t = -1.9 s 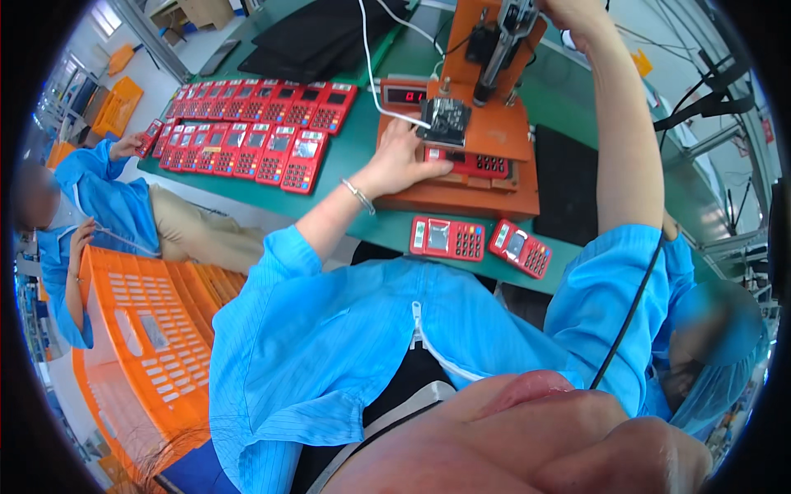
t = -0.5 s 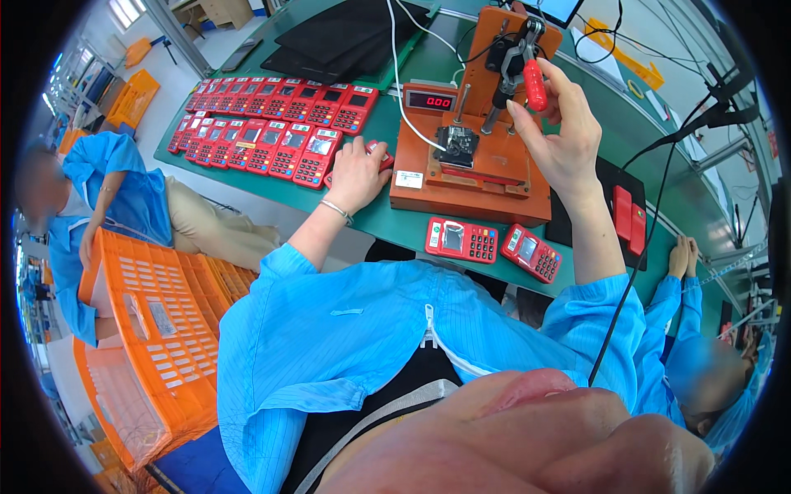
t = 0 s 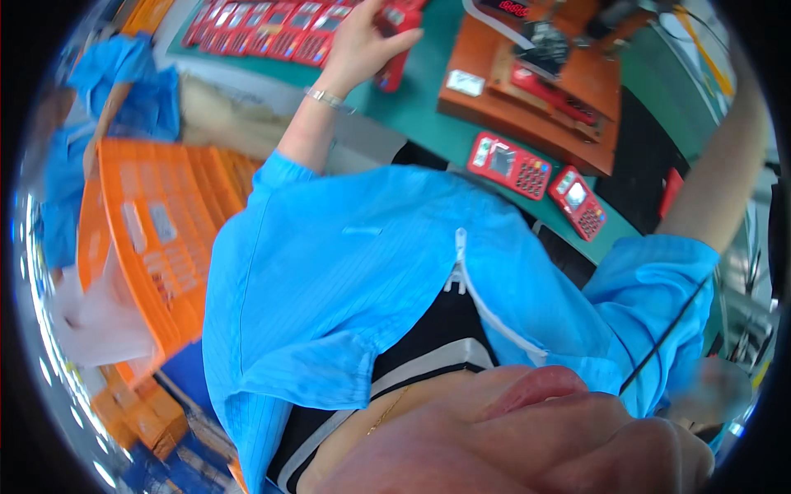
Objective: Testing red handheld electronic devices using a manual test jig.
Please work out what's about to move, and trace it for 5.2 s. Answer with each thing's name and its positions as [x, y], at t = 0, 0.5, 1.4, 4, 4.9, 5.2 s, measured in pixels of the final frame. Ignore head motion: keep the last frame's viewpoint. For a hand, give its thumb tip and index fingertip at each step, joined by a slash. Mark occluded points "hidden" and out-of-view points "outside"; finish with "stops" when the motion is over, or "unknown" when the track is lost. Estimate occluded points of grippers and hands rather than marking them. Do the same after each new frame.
red handheld terminal: [554, 96] [554, 96] [611, 169] [694, 212] stops
red handheld terminal: [395, 43] [414, 52] [366, 58] [554, 99] stops
red handheld terminal: [324, 33] hidden hidden [365, 41] [381, 34] [376, 48]
left hand: [421, 37]/outside [378, 36]/[360, 1] [333, 40]/[327, 36] [383, 56]/[362, 25] [377, 10]/outside [358, 34]/[349, 22]

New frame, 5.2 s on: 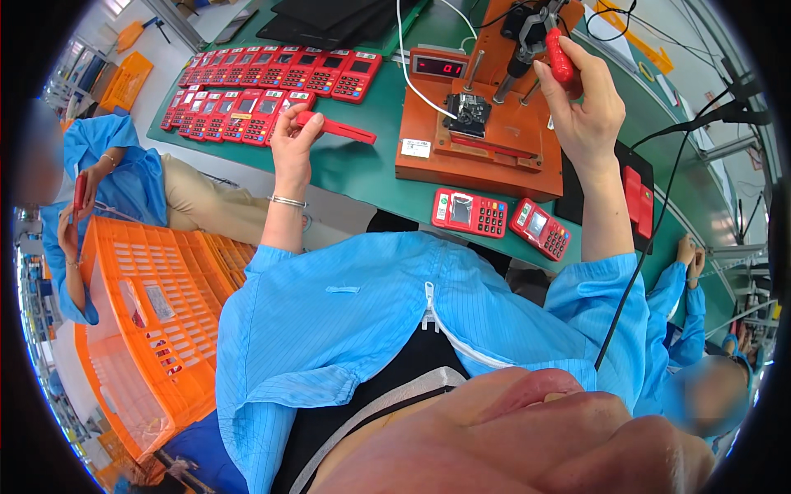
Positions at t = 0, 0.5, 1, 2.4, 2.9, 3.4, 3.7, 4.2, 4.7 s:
red handheld terminal: [334, 127] [345, 131] [347, 130] [470, 135] [494, 137] [490, 145] stops
red-handled jig lever: [560, 59] hidden hidden hidden hidden hidden [572, 47] [550, 52] [550, 52]
left hand: [316, 116]/[307, 104] [324, 121]/[318, 117] [333, 124]/[322, 116] [452, 147]/[437, 97] [474, 139]/[457, 87] [440, 229]/[436, 183] [443, 235]/[443, 176] [445, 228]/[444, 176] [440, 232]/[441, 180]

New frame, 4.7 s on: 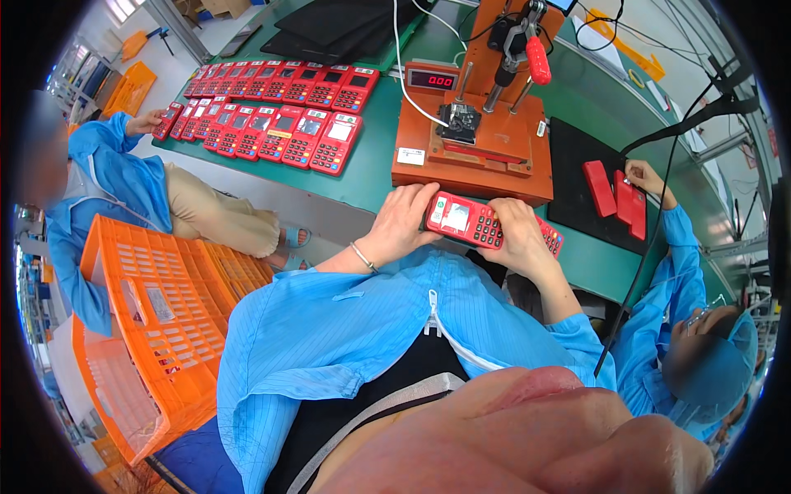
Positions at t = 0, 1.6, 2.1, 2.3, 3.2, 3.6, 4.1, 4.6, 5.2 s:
red handheld terminal: [483, 154] [483, 154] [483, 154] [484, 138] [580, 188] [571, 189] [578, 188] stops
red handheld terminal: [466, 220] [463, 218] [463, 218] [464, 217] [444, 207] [453, 137] [483, 141] stops
left hand: [436, 236]/[436, 185] [395, 69]/[382, 68] [394, 150]/[392, 129] [437, 231]/[442, 187] [414, 232]/[416, 182] [434, 154]/[424, 109] [465, 148]/[454, 92] [422, 160]/[406, 126] [510, 257]/[536, 224]
right hand: [486, 248]/[492, 202] [628, 87]/[628, 82] [541, 162]/[548, 136] [505, 158]/[517, 121] [599, 193]/[589, 203] [566, 201]/[591, 188] unknown

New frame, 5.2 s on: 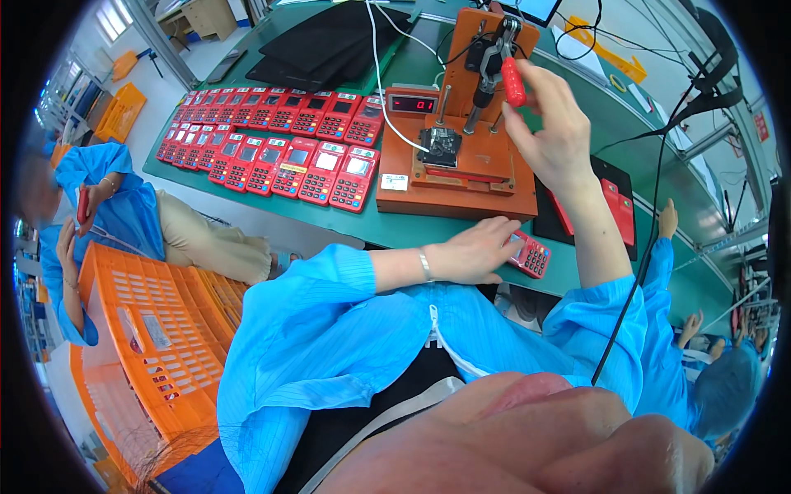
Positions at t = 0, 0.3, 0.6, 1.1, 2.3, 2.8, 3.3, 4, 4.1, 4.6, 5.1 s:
red handheld terminal: [467, 177] [467, 177] [467, 177] [467, 177] [467, 177] [467, 177] [467, 177] [500, 176] [530, 200] [561, 223] [558, 202]
red handheld terminal: [525, 253] [521, 261] [459, 253] [436, 234] hidden [376, 202] [434, 232] [440, 237] stops
left hand: [497, 277]/[521, 242] [506, 274]/[523, 246] [443, 272]/[455, 241] [422, 257]/[424, 228] unknown
right hand: [515, 103]/[523, 59] [560, 157]/[570, 131] [572, 163]/[578, 144] [496, 108]/[513, 67] [488, 105]/[506, 65] outside [616, 69]/[615, 77] [519, 196]/[533, 154] [547, 227]/[558, 193] [583, 226]/[560, 242] [546, 219]/[576, 217]

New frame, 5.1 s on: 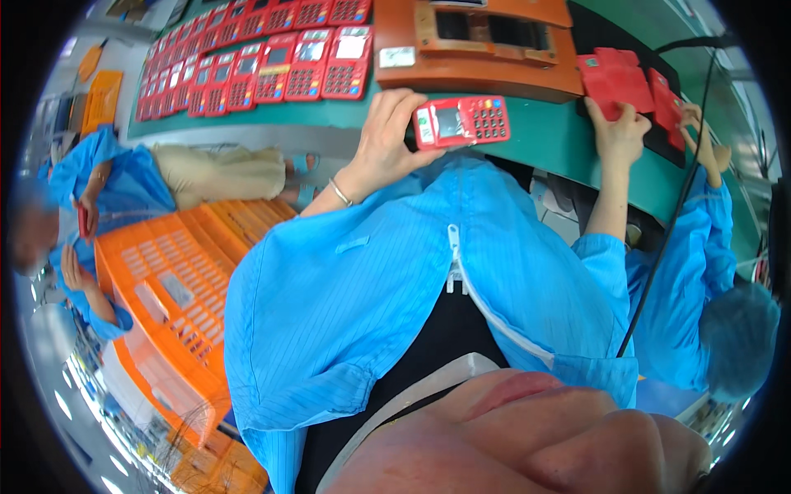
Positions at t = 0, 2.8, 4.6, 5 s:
red handheld terminal: [461, 122] [480, 33] stops
red handheld terminal: [351, 9] [351, 9] [351, 18] [305, 13]
left hand: [435, 149]/[425, 99] [332, 23]/[317, 13] outside outside

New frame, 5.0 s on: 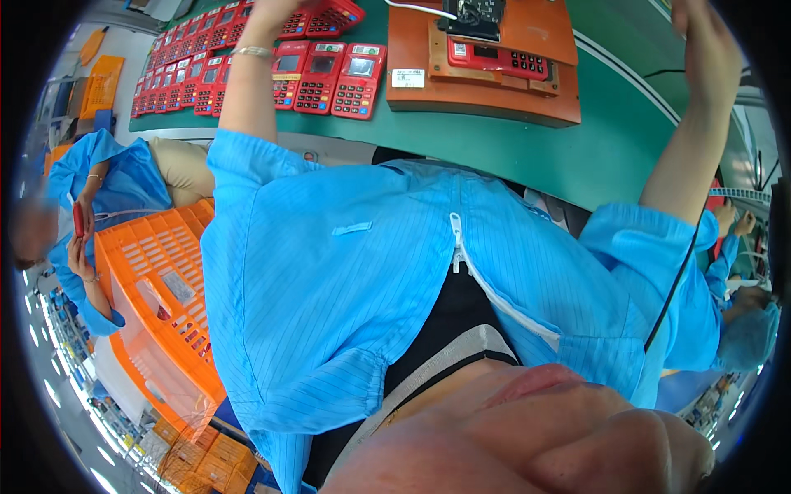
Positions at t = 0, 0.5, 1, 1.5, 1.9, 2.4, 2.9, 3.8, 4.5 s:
red handheld terminal: [328, 17] [343, 97] [345, 84] outside outside outside outside outside [244, 55]
black mat: outside outside outside outside outside outside outside outside [663, 76]
left hand: outside [312, 70]/[316, 66] [325, 57]/[330, 54] outside outside outside outside outside [220, 55]/[239, 46]

